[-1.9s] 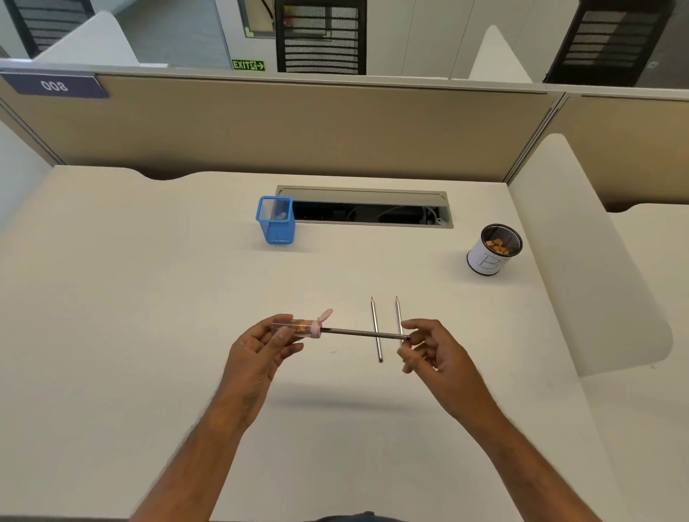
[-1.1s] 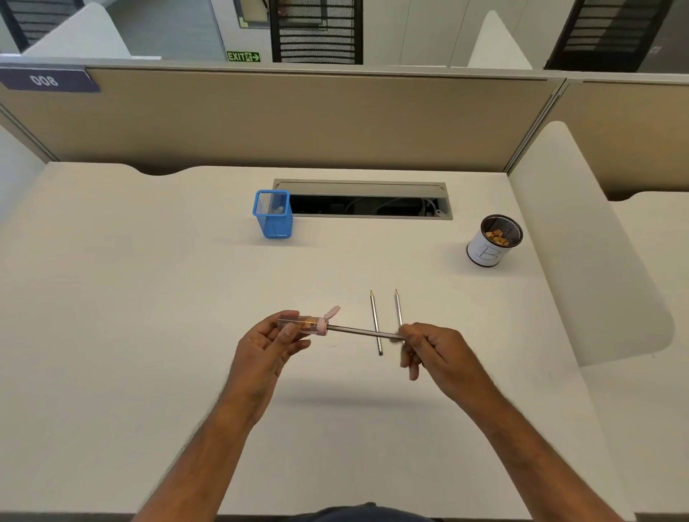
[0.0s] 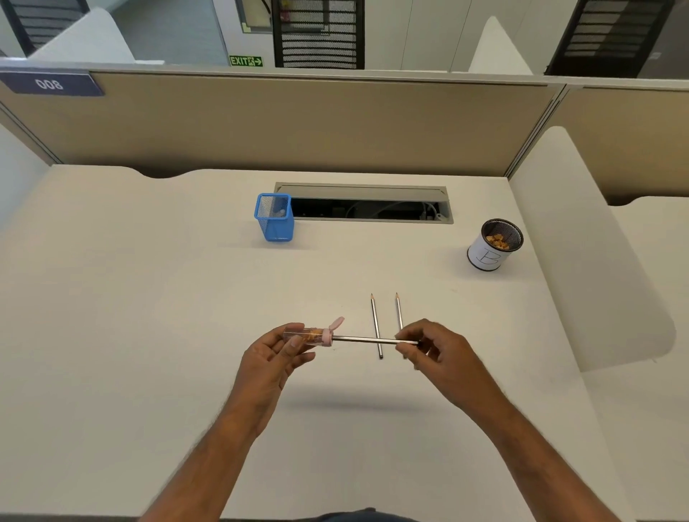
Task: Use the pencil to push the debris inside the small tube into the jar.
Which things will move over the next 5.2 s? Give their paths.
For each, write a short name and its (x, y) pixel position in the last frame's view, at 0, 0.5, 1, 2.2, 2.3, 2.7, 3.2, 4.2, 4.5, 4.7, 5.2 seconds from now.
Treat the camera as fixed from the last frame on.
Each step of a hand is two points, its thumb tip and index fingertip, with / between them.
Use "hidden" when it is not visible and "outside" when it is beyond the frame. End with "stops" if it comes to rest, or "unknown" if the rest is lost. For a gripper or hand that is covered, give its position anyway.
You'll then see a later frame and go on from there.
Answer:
right hand: (401, 346)/(398, 339) (401, 348)/(396, 363) (394, 353)/(391, 348) (400, 340)/(395, 364) (399, 339)/(390, 362) (389, 355)/(389, 354) (396, 338)/(384, 353) (396, 353)/(394, 337) (401, 352)/(396, 353) (404, 341)/(398, 365) (396, 351)/(395, 350)

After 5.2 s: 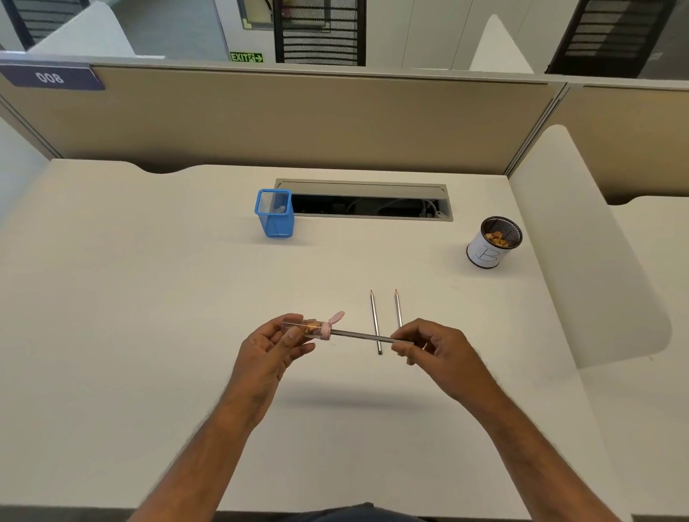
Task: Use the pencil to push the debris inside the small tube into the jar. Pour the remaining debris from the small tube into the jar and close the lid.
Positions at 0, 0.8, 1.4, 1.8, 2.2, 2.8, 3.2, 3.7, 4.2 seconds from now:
clear small tube: (305, 328) (292, 327) (291, 335) (287, 340) (283, 338) (292, 337) (301, 339) (322, 340) (331, 341)
pink flip-top tube cap: (326, 330) (314, 328) (311, 333) (309, 338) (303, 337) (312, 334) (321, 336) (343, 337) (350, 327)
silver pencil: (371, 337) (382, 356) (372, 341) (356, 324) (353, 323) (351, 319) (352, 312) stops
left hand: (298, 321)/(300, 318) (284, 327)/(292, 316) (283, 339)/(287, 328) (281, 343)/(284, 333) (276, 340)/(279, 332) (286, 339)/(289, 331) (294, 339)/(299, 336) (316, 338)/(325, 339) (327, 340)/(336, 343)
right hand: (396, 345)/(395, 345) (405, 357)/(403, 383) (373, 364)/(382, 371) (356, 343)/(367, 349) (351, 339)/(364, 338) (340, 333)/(364, 337) (334, 347)/(341, 321) (341, 347)/(348, 312) (353, 336)/(354, 324)

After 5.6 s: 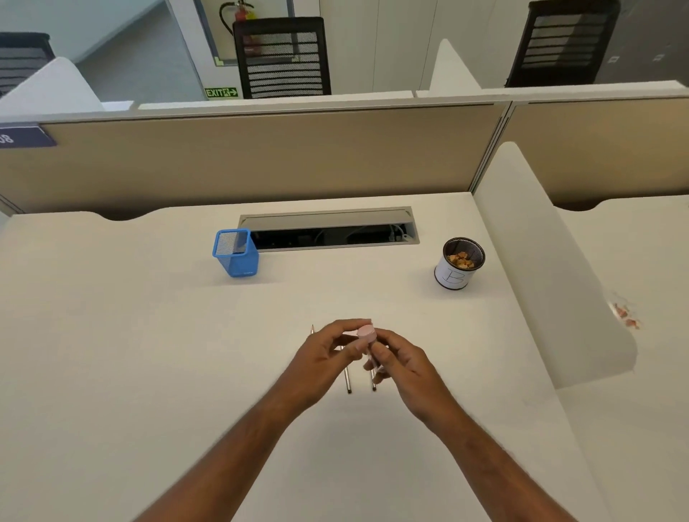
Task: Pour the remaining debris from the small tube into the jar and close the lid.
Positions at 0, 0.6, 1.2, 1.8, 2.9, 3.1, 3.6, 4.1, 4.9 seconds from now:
clear small tube: (371, 351) (453, 264) (479, 233) (481, 238) (488, 245) (485, 245) (485, 238) (484, 238) (487, 245)
pink flip-top tube cap: (366, 333) (444, 254) (472, 225) (463, 229) (460, 237) (458, 239) (459, 239) (456, 227) (456, 239)
left hand: (364, 337)/(369, 320) (449, 249)/(449, 253) (479, 221)/(477, 229) (467, 227)/(465, 231) (465, 233)/(460, 236) (463, 237)/(458, 239) (464, 235)/(458, 237) (458, 229)/(456, 224) (458, 238)/(457, 235)
right hand: (375, 339)/(359, 334) (448, 266)/(445, 260) (483, 235)/(472, 228) (485, 241)/(478, 235) (478, 254)/(486, 242) (476, 255)/(477, 236) (480, 244)/(493, 217) (480, 243)/(480, 223) (479, 250)/(483, 232)

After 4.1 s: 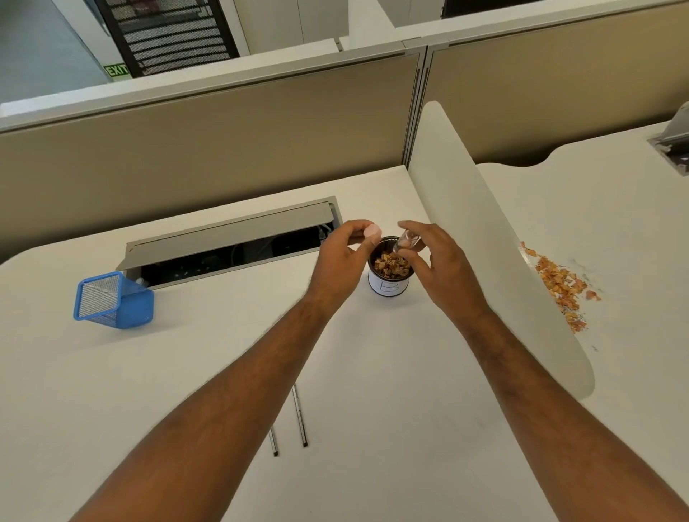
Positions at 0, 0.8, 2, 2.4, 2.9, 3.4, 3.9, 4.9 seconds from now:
clear small tube: (407, 241) (413, 249) (412, 248) (409, 251) (413, 252) (411, 250) (423, 242) (401, 271)
pink flip-top tube cap: (372, 231) (376, 246) (379, 245) (377, 242) (370, 246) (375, 241) (368, 248) (363, 254)
left hand: (375, 234)/(373, 226) (377, 246)/(378, 239) (378, 243)/(381, 243) (370, 237)/(383, 246) (365, 238)/(371, 245) (369, 237)/(375, 240) (364, 241)/(366, 245) (355, 247)/(364, 250)
right hand: (403, 249)/(401, 223) (405, 257)/(407, 233) (413, 252)/(420, 238) (408, 259)/(414, 244) (411, 261)/(407, 230) (411, 257)/(410, 226) (418, 248)/(420, 224) (405, 282)/(412, 267)

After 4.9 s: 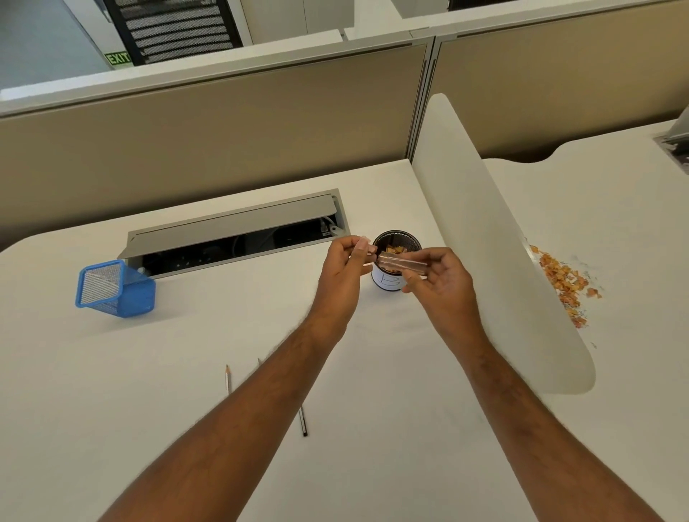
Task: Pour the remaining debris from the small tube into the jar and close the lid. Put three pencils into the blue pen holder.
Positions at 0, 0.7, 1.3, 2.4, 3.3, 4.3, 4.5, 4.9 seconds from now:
clear small tube: (404, 264) (360, 334) (313, 399) (283, 472) (338, 389) (323, 408) stops
pink flip-top tube cap: (366, 246) (332, 312) (293, 367) (284, 438) (341, 366) stops
silver pencil: (228, 380) (228, 380) (228, 380) (228, 380) (240, 400) (148, 377) (101, 340) (64, 266)
left hand: (359, 239)/(367, 242) (322, 314)/(337, 311) (278, 380)/(294, 369) (263, 454)/(268, 434) (230, 406)/(212, 421) (126, 397)/(121, 405) (75, 359)/(69, 367) (37, 283)/(39, 285)
right hand: (408, 275)/(415, 260) (363, 344)/(371, 328) (316, 406)/(317, 384) (295, 467)/(299, 461) (336, 398)/(354, 401) (332, 426)/(363, 404) (323, 436)/(364, 396) (286, 425)/(319, 382)

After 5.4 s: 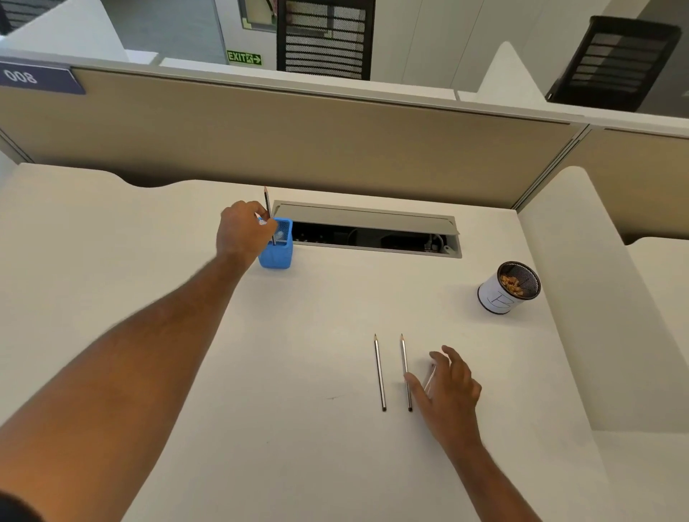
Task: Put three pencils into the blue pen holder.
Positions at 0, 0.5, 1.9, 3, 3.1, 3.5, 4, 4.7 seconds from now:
silver pencil: (270, 217) (272, 224) (266, 231) stops
silver pencil: (406, 372) (406, 372) (369, 322) (279, 237) stops
left hand: (269, 222)/(267, 222) (275, 232)/(266, 229) (306, 352)/(289, 322) stops
right hand: (411, 375)/(430, 359) (409, 362)/(419, 365) (370, 316)/(374, 318) (281, 225)/(285, 224) (280, 228)/(284, 229) (289, 228)/(295, 214) (350, 315)/(357, 311) (375, 357)/(382, 364)

